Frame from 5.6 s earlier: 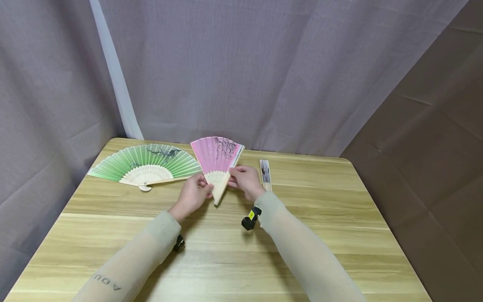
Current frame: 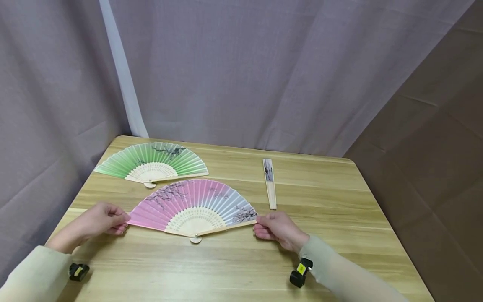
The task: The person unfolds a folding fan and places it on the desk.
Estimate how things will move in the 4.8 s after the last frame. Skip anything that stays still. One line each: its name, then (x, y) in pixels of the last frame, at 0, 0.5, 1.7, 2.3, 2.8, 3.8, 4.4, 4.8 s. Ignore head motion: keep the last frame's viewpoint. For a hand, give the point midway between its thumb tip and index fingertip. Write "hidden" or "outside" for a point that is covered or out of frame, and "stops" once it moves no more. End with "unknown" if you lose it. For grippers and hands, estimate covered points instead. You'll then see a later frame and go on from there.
gray-white folding fan: (270, 182) (270, 182) (270, 182) (270, 182) (270, 182) (273, 180) (272, 177) (265, 173)
left hand: (139, 221) (137, 220) (164, 188) (264, 194) (285, 204) (283, 203) (278, 203) (272, 200)
right hand: (264, 220) (264, 221) (284, 193) (287, 178) (287, 177) (284, 180) (282, 176) (276, 172)

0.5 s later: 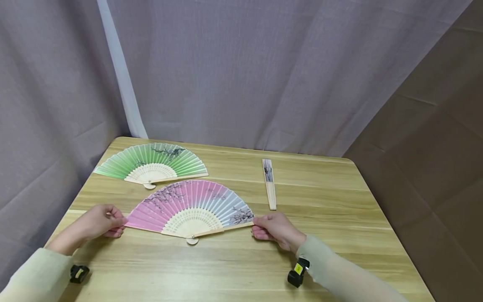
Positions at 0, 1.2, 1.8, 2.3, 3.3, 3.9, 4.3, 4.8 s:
gray-white folding fan: (269, 183) (269, 183) (269, 183) (269, 183) (271, 180) (271, 178) (263, 174) (259, 174)
left hand: (135, 221) (161, 189) (261, 195) (282, 206) (281, 204) (275, 204) (269, 201) (263, 188)
right hand: (261, 222) (282, 194) (285, 179) (285, 177) (282, 181) (281, 177) (274, 173) (271, 172)

